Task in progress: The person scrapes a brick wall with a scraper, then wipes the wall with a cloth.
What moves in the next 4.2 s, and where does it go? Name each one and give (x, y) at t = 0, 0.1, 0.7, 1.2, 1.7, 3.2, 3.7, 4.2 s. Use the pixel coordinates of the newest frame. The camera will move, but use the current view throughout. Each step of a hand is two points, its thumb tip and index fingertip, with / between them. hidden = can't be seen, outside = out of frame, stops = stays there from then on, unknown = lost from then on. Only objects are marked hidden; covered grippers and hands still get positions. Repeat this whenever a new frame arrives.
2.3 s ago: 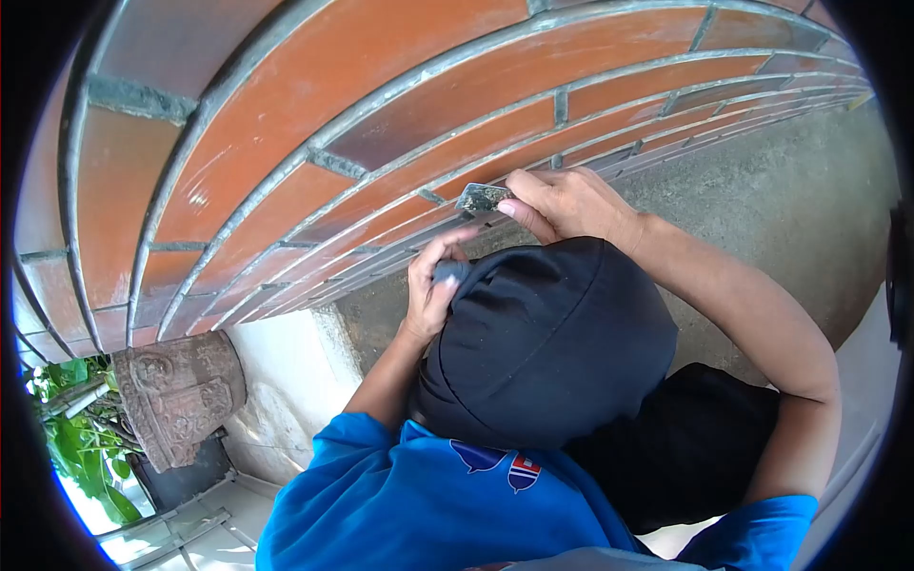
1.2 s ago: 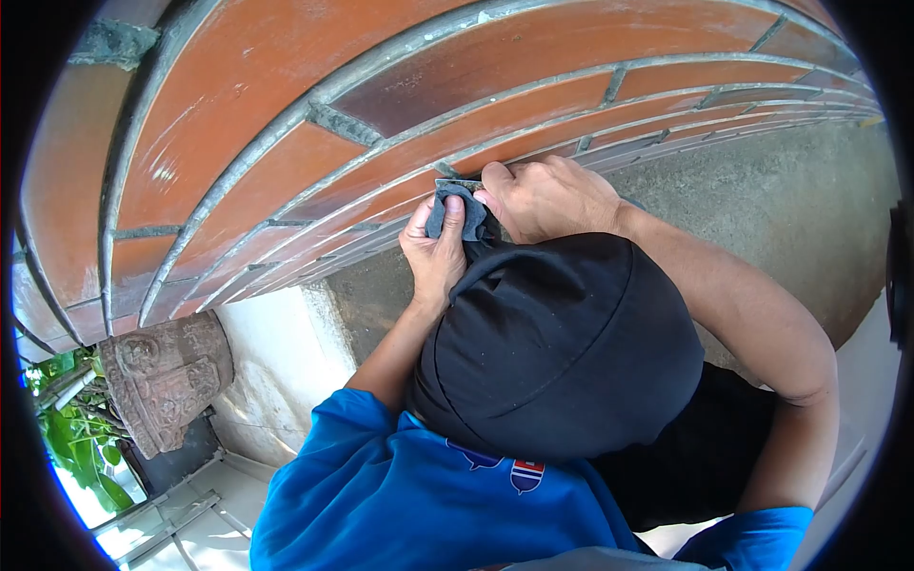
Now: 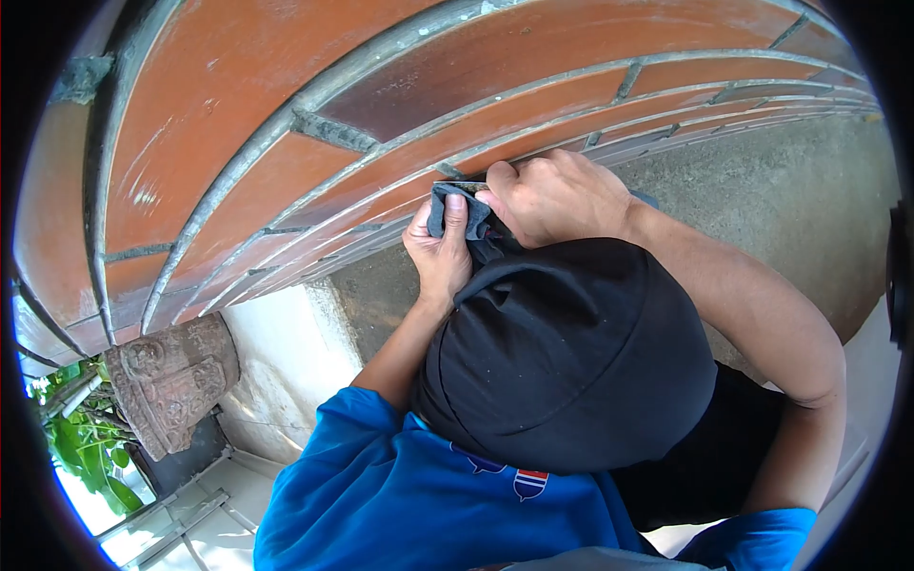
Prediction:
metal scraper with blue and black handle: (483, 187) (484, 187) (486, 186) (480, 187) (566, 198) (632, 163) (630, 149) (592, 140)
dark gray cloth with red trim: (466, 218) (465, 217) (466, 221) (466, 221) (467, 229) (456, 229) (450, 228) (501, 216)
left hand: (455, 196)/(466, 193) (453, 197)/(463, 192) (448, 194)/(464, 194) (450, 192)/(467, 194) (429, 187)/(455, 192) (342, 197)/(426, 192) (350, 186)/(421, 190) (424, 141)/(488, 164)
right hand: (512, 200)/(517, 183) (509, 202)/(515, 184) (492, 198)/(515, 187) (487, 200)/(510, 187) (566, 203)/(592, 203) (625, 176)/(648, 176) (617, 167)/(645, 167) (587, 143)/(624, 170)

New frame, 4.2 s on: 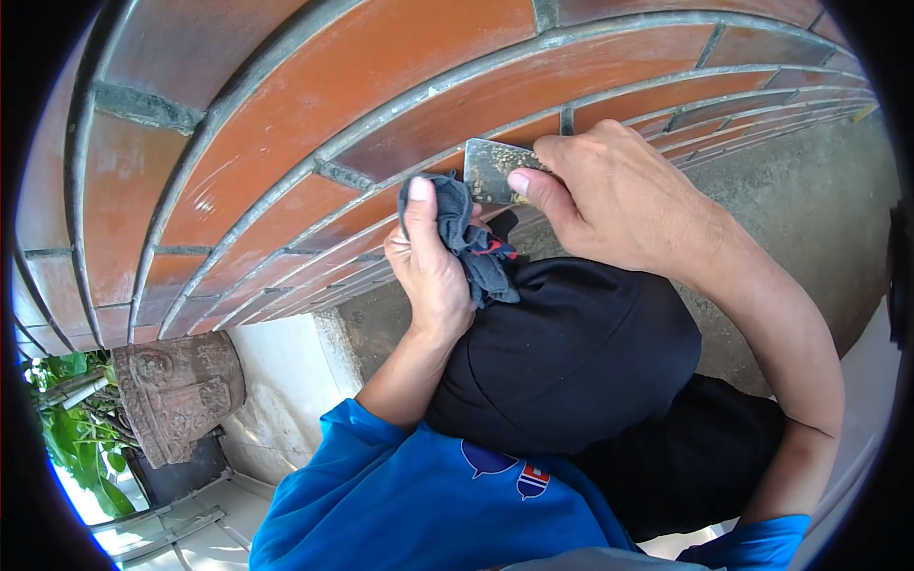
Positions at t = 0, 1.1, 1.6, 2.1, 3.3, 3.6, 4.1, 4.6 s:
metal scraper with blue and black handle: (537, 174) (536, 180) (630, 181) (637, 198) (642, 152) (650, 152) (676, 162) (678, 178)
dark gray cloth with red trim: (468, 240) (484, 245) (494, 234) (505, 225) (460, 225) (482, 194) (485, 177) (525, 170)
left hand: (408, 182)/(459, 200) (455, 209)/(497, 218) (449, 187)/(508, 193) (433, 152)/(497, 161) (410, 171)/(467, 184) (385, 114)/(482, 84) (386, 104)/(446, 105) (441, 71)/(503, 93)
right hand: (529, 177)/(568, 197) (535, 177)/(582, 189) (616, 182)/(668, 193) (632, 200)/(674, 211) (624, 158)/(666, 179) (623, 170)/(675, 171) (641, 200)/(662, 137) (681, 201)/(678, 158)

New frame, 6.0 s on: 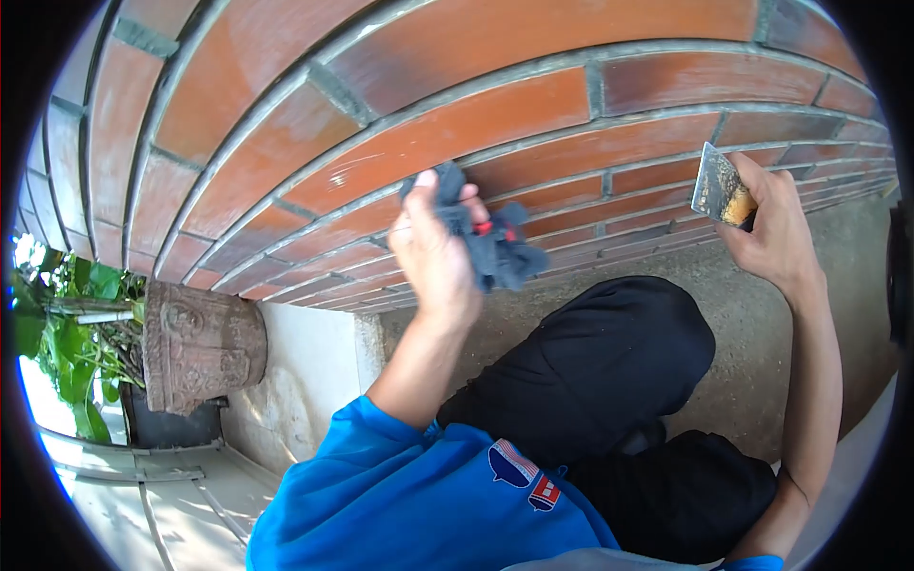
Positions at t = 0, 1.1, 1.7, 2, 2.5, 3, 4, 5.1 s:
metal scraper with blue and black handle: (737, 204) (626, 181) (392, 188) (396, 194) (377, 195) (377, 190) (720, 109) (695, 100)
dark gray cloth with red trim: (478, 228) (409, 217) (436, 271) (422, 265) (404, 269) (401, 268) (239, 259) (185, 222)
left hand: (415, 174)/(454, 181) (434, 191)/(420, 215) (373, 211)/(433, 189) (366, 202)/(416, 189) (361, 207)/(414, 194) (361, 197)/(405, 200) (231, 244)/(219, 236) (186, 190)/(162, 184)
right hand: (726, 216)/(722, 187) (618, 194)/(644, 185) (412, 203)/(433, 196) (415, 220)/(433, 212) (402, 225)/(423, 215) (402, 217)/(427, 206) (707, 120)/(701, 90) (708, 128)/(727, 118)

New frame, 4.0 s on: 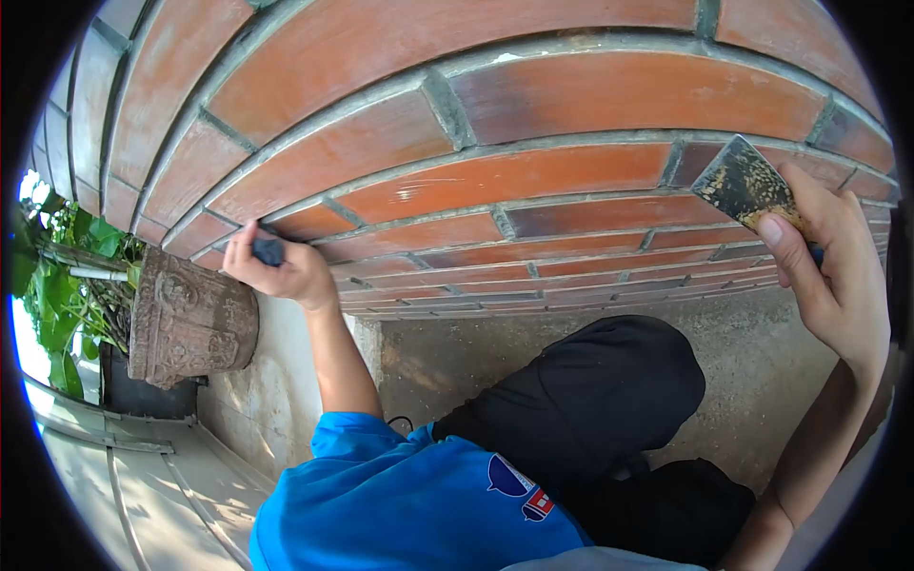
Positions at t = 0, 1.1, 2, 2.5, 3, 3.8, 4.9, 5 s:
metal scraper with blue and black handle: (774, 210) (762, 205) (327, 189) (287, 191) (259, 183) (586, 109) (703, 172) (738, 157)
dark gray cloth with red trim: (267, 251) (224, 204) (320, 273) (299, 262) (291, 255) (225, 235) (212, 226) (234, 239)
left hand: (260, 233)/(249, 222) (229, 168)/(206, 156) (266, 232)/(305, 212) (226, 219)/(269, 195) (219, 214)/(275, 181) (209, 223)/(178, 237) (208, 229)/(198, 216) (239, 236)/(224, 225)
right hand: (764, 219)/(761, 187) (768, 231)/(781, 223) (393, 203)/(319, 156) (357, 206)/(299, 162) (327, 202)/(272, 159) (660, 178)/(592, 66) (762, 244)/(725, 105) (785, 244)/(749, 97)

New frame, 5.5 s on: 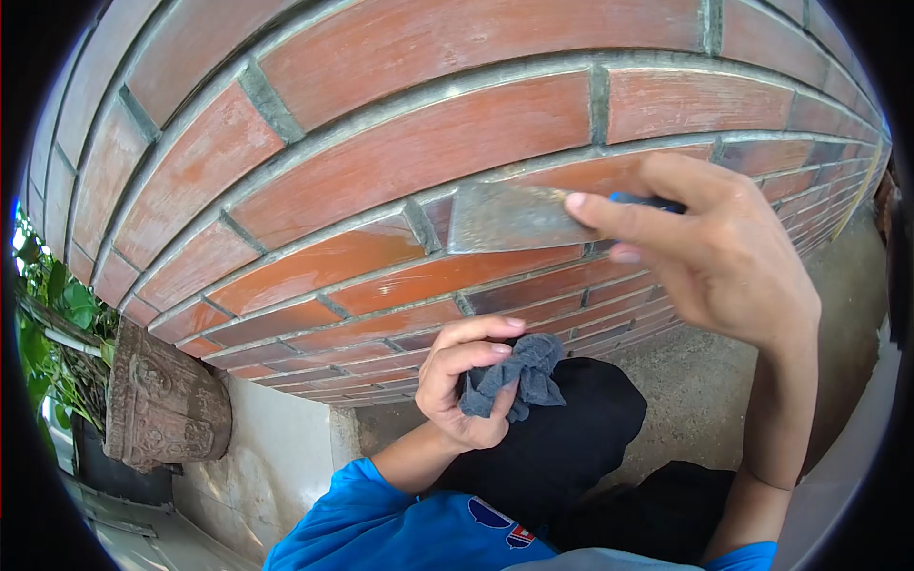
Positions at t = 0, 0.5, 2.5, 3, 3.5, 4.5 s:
metal scraper with blue and black handle: (578, 214) (713, 205) hidden hidden (798, 317) (792, 321)
dark gray cloth with red trim: (516, 375) (469, 254) hidden hidden (723, 315) (727, 324)
left hand: (522, 365)/(507, 347) (494, 245)/(466, 242) unknown
right hand: (627, 253)/(578, 198) (738, 262)/(717, 180) unknown

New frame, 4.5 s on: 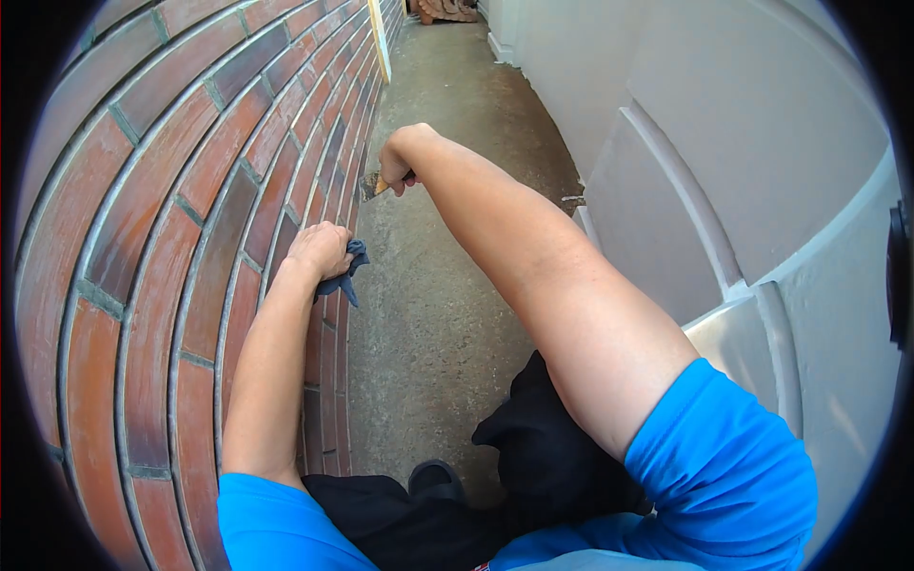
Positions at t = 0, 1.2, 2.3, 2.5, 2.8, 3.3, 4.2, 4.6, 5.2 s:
metal scraper with blue and black handle: (381, 183) (321, 138) (341, 108) (336, 122) (315, 136) (269, 181) (268, 197) (264, 194) (280, 190)
dark gray cloth with red trim: (346, 271) (326, 187) (314, 145) (302, 156) (296, 137) (281, 148) (276, 141) (272, 161) (282, 114)
left hand: (346, 258)/(344, 246) (278, 163)/(302, 156) (340, 164)/(311, 155) (333, 167)/(308, 161) (319, 147)/(306, 153) (284, 192)/(277, 186) (286, 204)/(284, 200) (283, 201)/(281, 197) (301, 198)/(297, 198)
right hand: (403, 196)/(410, 185) (307, 186)/(325, 153) (310, 134)/(322, 123) (305, 144)/(315, 137) (316, 96)/(308, 113) (271, 150)/(280, 134) (261, 136)/(276, 121) (256, 159)/(270, 144) (279, 122)/(283, 103)

